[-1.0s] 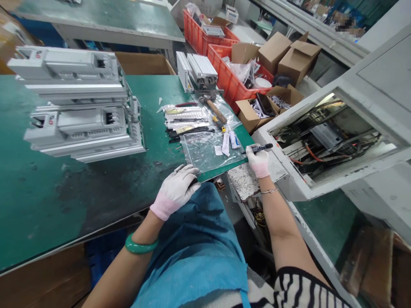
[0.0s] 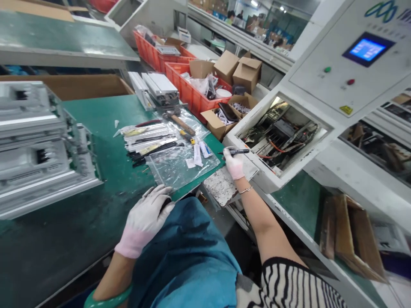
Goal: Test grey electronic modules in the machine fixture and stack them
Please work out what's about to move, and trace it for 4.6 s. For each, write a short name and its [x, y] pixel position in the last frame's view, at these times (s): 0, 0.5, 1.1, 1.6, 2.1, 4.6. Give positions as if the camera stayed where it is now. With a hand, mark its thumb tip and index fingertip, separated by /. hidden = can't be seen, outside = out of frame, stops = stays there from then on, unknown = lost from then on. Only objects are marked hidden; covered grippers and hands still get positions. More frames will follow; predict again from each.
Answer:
black marker pen: [236, 151] [225, 163] [189, 201] [183, 198] [181, 140] [173, 137]
left hand: [176, 203]/[173, 199] [167, 202]/[168, 197] [176, 209]/[177, 197] [172, 209]/[173, 194] [167, 206]/[168, 197] [170, 202]/[170, 197]
right hand: [226, 148]/[225, 151] [219, 161]/[213, 160] [180, 205]/[182, 199] [189, 194]/[188, 188] [183, 144]/[179, 135] [241, 133]/[242, 130]

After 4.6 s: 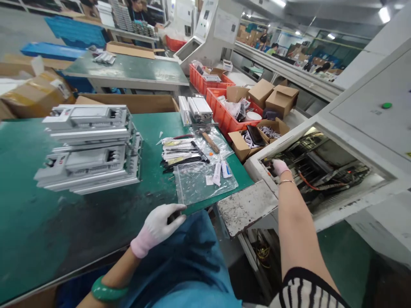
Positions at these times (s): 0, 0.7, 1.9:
left hand: [184, 215]/[185, 209] [190, 218]/[190, 202] [166, 181]/[171, 185]
right hand: [266, 157]/[268, 154] [233, 186]/[240, 187] [276, 177]/[268, 182]

